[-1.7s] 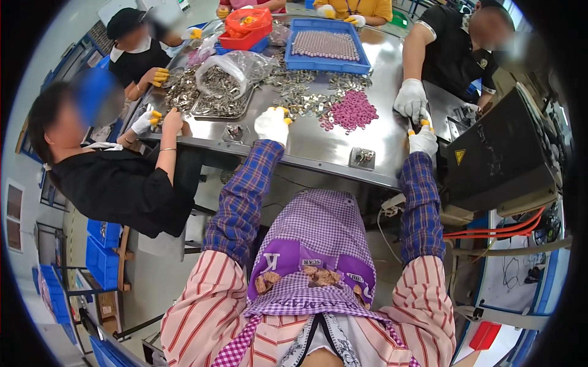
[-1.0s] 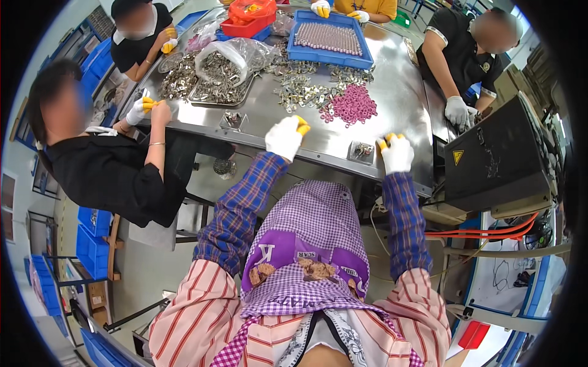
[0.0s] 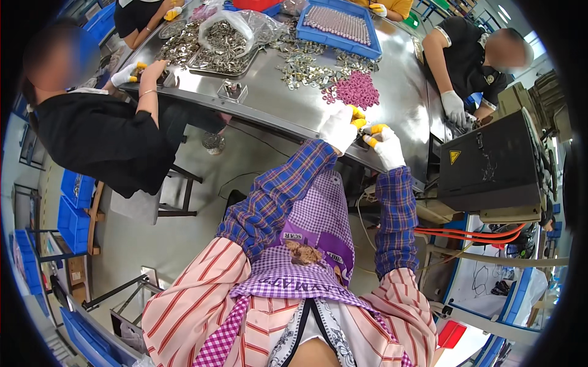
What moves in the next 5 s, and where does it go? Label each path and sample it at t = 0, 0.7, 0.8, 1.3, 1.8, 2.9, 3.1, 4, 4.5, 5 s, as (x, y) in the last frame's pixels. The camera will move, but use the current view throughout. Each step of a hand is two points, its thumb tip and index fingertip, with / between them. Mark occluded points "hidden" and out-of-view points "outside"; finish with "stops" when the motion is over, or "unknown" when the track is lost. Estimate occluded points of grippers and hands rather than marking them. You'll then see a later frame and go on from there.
small metal assembly jig: (364, 138) (362, 139) (378, 142) (410, 123) (416, 121) hidden hidden hidden hidden hidden
small metal assembly jig: (232, 91) (232, 91) (232, 91) (285, 108) (349, 127) (349, 127) (349, 127) (364, 125) (387, 124) (417, 120)
small metal assembly jig: hidden hidden hidden (277, 95) (326, 114) stops
left hand: (360, 123)/(358, 119) (339, 119)/(337, 104) (305, 96)/(299, 78) (217, 79)/(205, 77) (280, 95)/(274, 89) (285, 89)/(281, 83) (286, 91)/(284, 85) (342, 120)/(336, 114) (319, 108)/(315, 96) (330, 92)/(328, 85)
right hand: (366, 140)/(367, 131) (369, 152)/(377, 138) (375, 151)/(385, 139) (404, 127)/(415, 125) (407, 124)/(419, 125) (405, 141)/(407, 141) (372, 134)/(376, 131) (345, 134)/(349, 124) (374, 140)/(384, 132) (407, 126)/(418, 127)

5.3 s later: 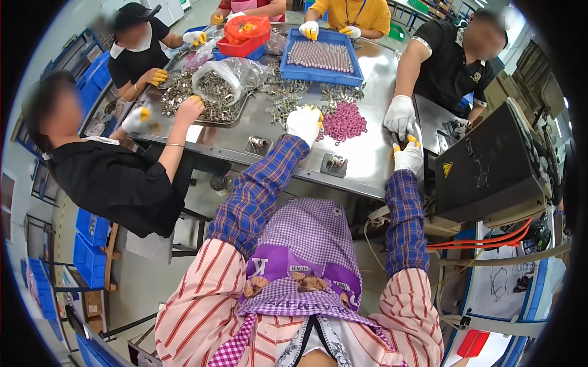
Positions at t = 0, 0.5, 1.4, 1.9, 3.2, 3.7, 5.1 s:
small metal assembly jig: (334, 164) (334, 164) (335, 163) (335, 165) (342, 168) (398, 142) hidden
small metal assembly jig: hidden hidden hidden hidden (237, 140) (240, 142) (320, 168)
left hand: (318, 123)/(315, 118) (307, 153)/(303, 148) (312, 156)/(309, 150) (322, 150)/(318, 146) (333, 150)/(326, 141) (239, 120)/(229, 122) (285, 132)/(284, 128)
right hand: (398, 145)/(411, 140) (365, 151)/(368, 142) (345, 153)/(348, 148) (343, 161)/(345, 153) (346, 173)/(349, 159) (396, 144)/(406, 141) (360, 155)/(364, 148)

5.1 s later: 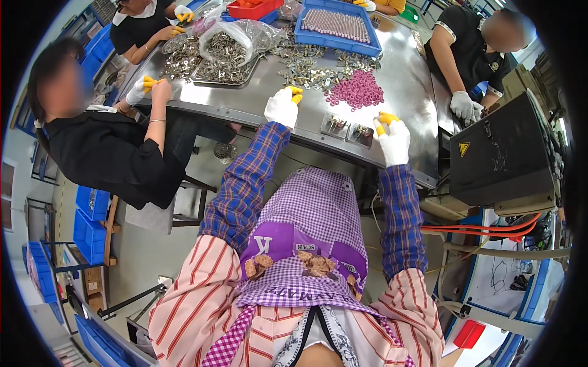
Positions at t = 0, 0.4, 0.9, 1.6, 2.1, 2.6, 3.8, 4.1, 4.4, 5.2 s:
small metal assembly jig: (361, 135) (364, 136) (363, 135) (367, 143) (366, 138) (419, 119) hidden hidden hidden hidden
small metal assembly jig: (335, 127) (335, 127) (335, 127) (335, 127) (335, 127) (335, 127) (335, 127) (352, 129) (354, 129) (357, 133)
left hand: (298, 97)/(297, 92) (345, 108)/(344, 102) (356, 118)/(353, 112) (361, 124)/(356, 120) (356, 121)/(353, 112) (333, 108)/(332, 104) (324, 118)/(320, 109) (345, 141)/(340, 124) (346, 141)/(344, 125) (354, 122)/(346, 108)
right hand: (376, 127)/(380, 120) (370, 137)/(370, 130) (367, 137)/(368, 129) (364, 140)/(370, 129) (365, 146)/(372, 129) (414, 123)/(426, 123) (378, 116)/(380, 110) (364, 136)/(364, 125) (360, 134)/(361, 122) (362, 143)/(368, 126)

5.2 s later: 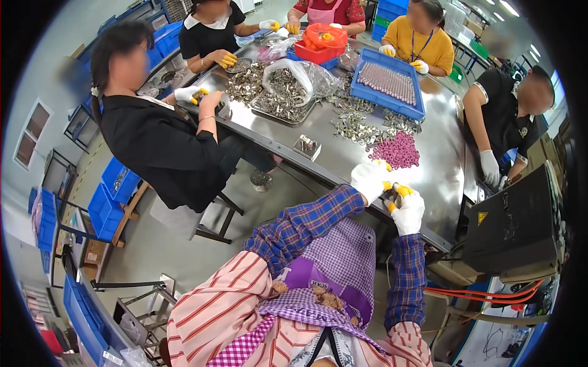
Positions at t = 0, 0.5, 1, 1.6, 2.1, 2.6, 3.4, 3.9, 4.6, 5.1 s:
small metal assembly jig: (391, 195) (447, 186) (446, 186) hidden hidden hidden hidden hidden hidden hidden
small metal assembly jig: (307, 147) (307, 147) (307, 147) (307, 147) (307, 147) (384, 190) (391, 192) (445, 181) stops
small metal assembly jig: hidden (280, 133) (290, 139) (400, 192) stops
left hand: (388, 181)/(384, 167) (276, 132)/(267, 126) (287, 125)/(281, 124) (342, 154)/(338, 147) (331, 136)/(328, 129) (369, 160)/(366, 154) (383, 181)/(383, 174) (362, 164)/(364, 156) (355, 153)/(354, 147) (383, 171)/(385, 167)
right hand: (391, 202)/(400, 187) (443, 190)/(453, 188) (443, 188)/(454, 188) (408, 175)/(414, 170) (411, 189)/(414, 187) (389, 193)/(390, 185) (386, 201)/(394, 189) (440, 186)/(448, 187) stops

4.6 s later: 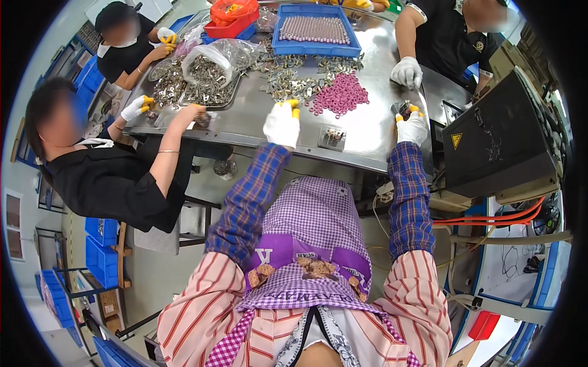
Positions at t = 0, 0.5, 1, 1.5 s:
small metal assembly jig: (402, 110) (402, 111) (432, 101) hidden
left hand: (294, 111)/(292, 106) (330, 120)/(332, 114) (334, 128)/(336, 124) (329, 138)/(323, 132)
right hand: (400, 118)/(410, 115) (401, 117)/(412, 114) (372, 115)/(377, 110) (361, 114)/(363, 108)

